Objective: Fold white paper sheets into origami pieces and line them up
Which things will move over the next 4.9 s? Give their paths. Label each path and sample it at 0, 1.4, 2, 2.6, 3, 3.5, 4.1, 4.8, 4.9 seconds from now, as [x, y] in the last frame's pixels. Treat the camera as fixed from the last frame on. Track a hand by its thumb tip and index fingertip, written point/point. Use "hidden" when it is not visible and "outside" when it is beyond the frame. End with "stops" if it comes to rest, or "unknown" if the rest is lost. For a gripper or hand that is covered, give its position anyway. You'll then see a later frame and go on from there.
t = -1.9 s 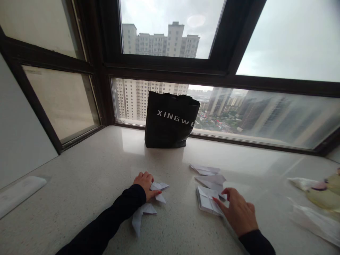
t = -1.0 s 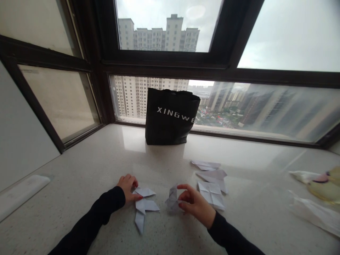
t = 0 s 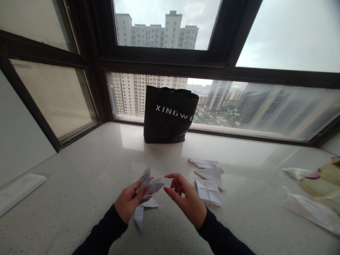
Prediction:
white winged origami piece: [149, 185] [163, 200] [171, 210] [172, 205] [173, 206] [175, 202] [176, 201] [176, 205] [175, 204]
left hand: [148, 190]/[152, 180] [161, 208]/[157, 184] [168, 210]/[174, 209] [170, 195]/[170, 185] [175, 200]/[174, 191] [173, 202]/[171, 185] [175, 211]/[178, 200] [172, 212]/[179, 202] [172, 208]/[179, 201]
right hand: [165, 190]/[164, 182] [167, 206]/[169, 205] [171, 215]/[172, 214] [172, 210]/[174, 211] [170, 211]/[174, 215] [173, 208]/[176, 210] [182, 202]/[184, 205] [182, 205]/[181, 207] [183, 202]/[181, 205]

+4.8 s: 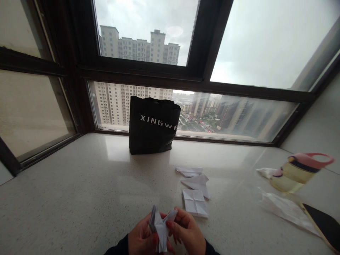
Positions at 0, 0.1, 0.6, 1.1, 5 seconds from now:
white winged origami piece: [161, 225] [161, 224] [162, 219] [158, 225] [194, 235]
left hand: [157, 237]/[165, 221] [157, 232]/[166, 220] [158, 223]/[168, 219] [160, 233]/[153, 235] unknown

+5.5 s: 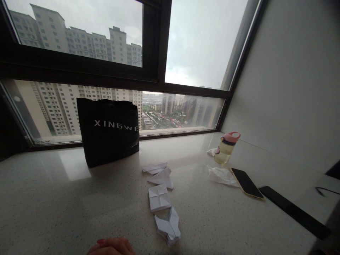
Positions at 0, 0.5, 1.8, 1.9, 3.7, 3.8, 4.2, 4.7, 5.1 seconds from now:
square white origami piece: [159, 198] hidden [94, 201] [102, 199] [109, 206] [107, 206] [103, 201] [103, 201] [107, 193]
pointed white origami plane: [162, 178] [162, 178] [123, 210] [121, 214] hidden hidden hidden hidden hidden
pile of white origami pieces: hidden hidden [112, 210] [113, 210] [119, 221] [119, 220] [119, 220] [118, 209] [119, 194]

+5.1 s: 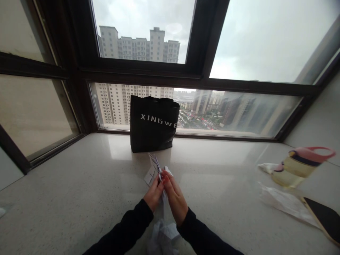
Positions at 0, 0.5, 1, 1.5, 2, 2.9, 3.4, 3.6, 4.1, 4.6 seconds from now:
pile of white origami pieces: [160, 181] [163, 193] [158, 198] [165, 189] [165, 185] [158, 211] [166, 183] [166, 198] [165, 183] [167, 207]
left hand: [163, 180]/[162, 172] [154, 188]/[155, 182] [141, 187]/[140, 179] [160, 178]/[159, 168] [164, 185]/[165, 179] [139, 192]/[139, 181] [165, 187]/[163, 177] [151, 190]/[149, 178] [163, 186]/[161, 178] [157, 236]/[169, 219]
right hand: [167, 179]/[162, 171] [178, 184]/[173, 180] [189, 183]/[186, 178] [181, 177]/[177, 169] [173, 184]/[168, 178] [192, 192]/[186, 185] [173, 190]/[169, 180] [183, 196]/[180, 184] [170, 188]/[168, 177] [176, 240]/[172, 208]

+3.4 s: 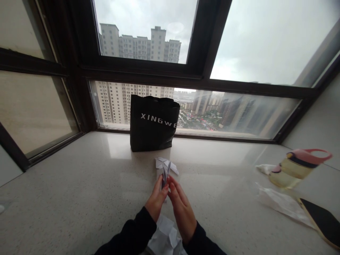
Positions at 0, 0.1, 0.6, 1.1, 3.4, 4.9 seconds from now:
pile of white origami pieces: [165, 183] [165, 197] [164, 183] [166, 206] [158, 196] [143, 194]
left hand: [164, 186]/[162, 177] [150, 189]/[149, 177] [162, 186]/[160, 177] [155, 235]/[167, 218] [139, 174]/[141, 168] [131, 217]/[137, 185]
right hand: [172, 189]/[168, 179] [182, 195]/[179, 184] [169, 187]/[167, 177] [174, 238]/[170, 207] unknown

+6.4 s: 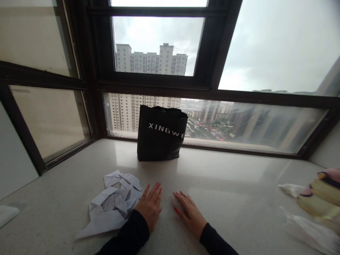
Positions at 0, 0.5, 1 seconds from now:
left hand: [160, 211]/[162, 193] [163, 222]/[169, 207] [163, 222]/[169, 207]

